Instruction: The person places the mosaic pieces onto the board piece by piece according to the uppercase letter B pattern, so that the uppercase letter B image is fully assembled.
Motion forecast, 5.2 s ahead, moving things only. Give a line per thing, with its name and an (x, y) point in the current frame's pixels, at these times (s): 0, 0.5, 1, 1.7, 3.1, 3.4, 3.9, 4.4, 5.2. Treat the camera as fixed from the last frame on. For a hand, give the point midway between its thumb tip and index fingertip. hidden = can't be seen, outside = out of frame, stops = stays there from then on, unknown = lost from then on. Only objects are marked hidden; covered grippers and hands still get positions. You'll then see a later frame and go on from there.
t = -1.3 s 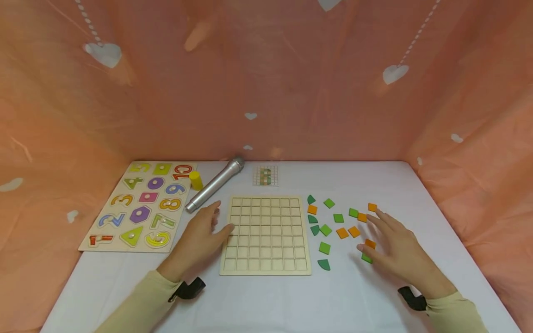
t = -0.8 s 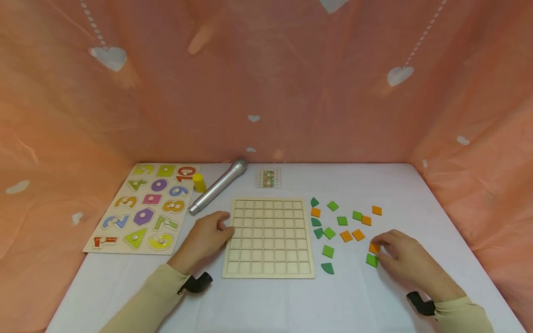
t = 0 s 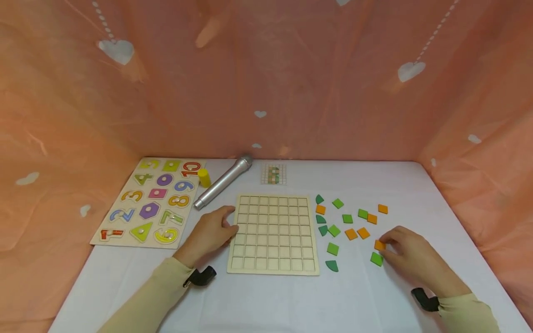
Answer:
orange square tile: (380, 245) (346, 224) (283, 207) (263, 207) stops
right hand: (377, 249) (343, 227) (282, 208) (260, 210) (263, 209) (293, 202) (348, 205) (359, 212) (360, 217)

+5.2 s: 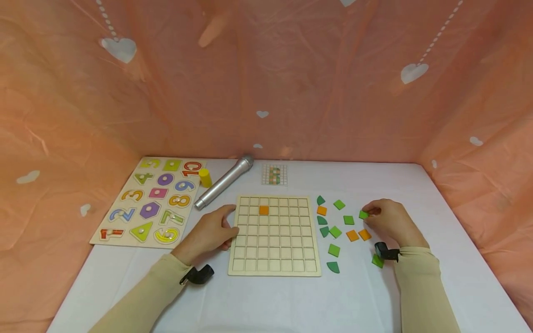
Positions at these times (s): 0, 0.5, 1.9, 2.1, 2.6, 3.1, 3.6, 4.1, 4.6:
light green square tile: (363, 215) (359, 212) (274, 209) stops
right hand: (361, 218) (356, 214) (272, 210) (271, 210) (271, 211) (273, 209) (307, 213) (324, 225) (318, 222)

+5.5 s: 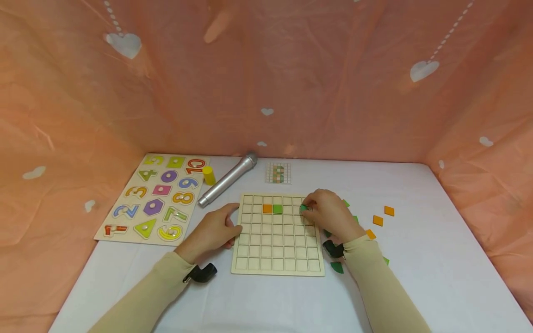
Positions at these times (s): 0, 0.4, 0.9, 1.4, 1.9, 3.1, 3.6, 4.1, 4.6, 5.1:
dark green quarter-circle tile: (303, 209) (288, 208) stops
orange square tile: (378, 220) (378, 220) (378, 220) (378, 220) (378, 220) hidden (377, 219) (377, 220) (358, 215) (307, 209)
right hand: (300, 211) (283, 210) (282, 210) (282, 211) (282, 211) (337, 210) (369, 219) (375, 222) (354, 218) (306, 211)

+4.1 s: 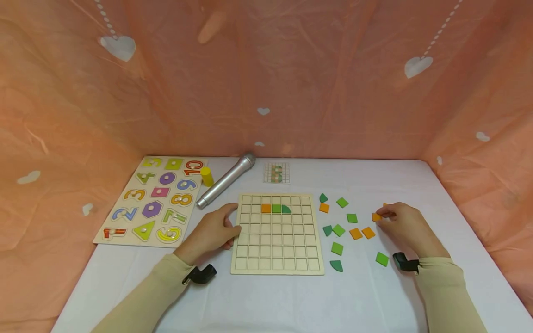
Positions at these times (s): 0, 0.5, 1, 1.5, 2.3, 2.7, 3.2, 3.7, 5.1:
orange square tile: (376, 217) (356, 213) (306, 208) (286, 217) stops
right hand: (375, 220) (353, 216) (304, 210) (284, 219) (284, 218) (284, 219) (285, 220) (304, 212) (324, 232)

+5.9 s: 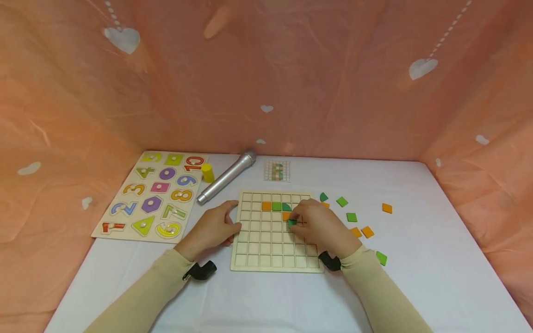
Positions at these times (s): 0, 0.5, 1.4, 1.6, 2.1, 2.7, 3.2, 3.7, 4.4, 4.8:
light green square tile: (351, 217) (351, 217) (351, 217) (351, 217) (351, 217) (351, 217) (351, 216) (351, 217) (333, 213) (293, 213)
right hand: (289, 227) (283, 227) (286, 226) (286, 226) (287, 224) (332, 216) (348, 218) (349, 220) (332, 215) (291, 215)

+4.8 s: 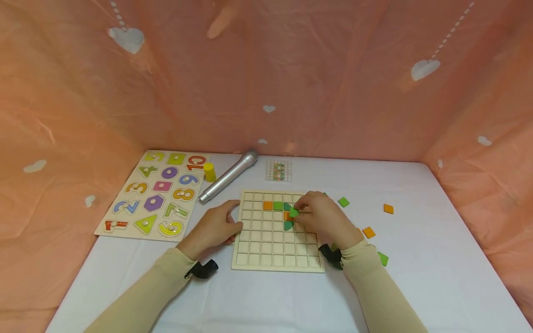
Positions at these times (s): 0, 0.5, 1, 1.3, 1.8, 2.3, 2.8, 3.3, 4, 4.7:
light green square tile: (294, 213) (278, 224) stops
light green square tile: (343, 202) (343, 202) (343, 202) (343, 202) (343, 202) (343, 202) (343, 202) (343, 201) (339, 202) (271, 212)
right hand: (293, 215) (277, 226) (276, 228) (276, 228) (281, 224) (320, 210) (341, 203) (342, 205) (338, 205) (270, 214)

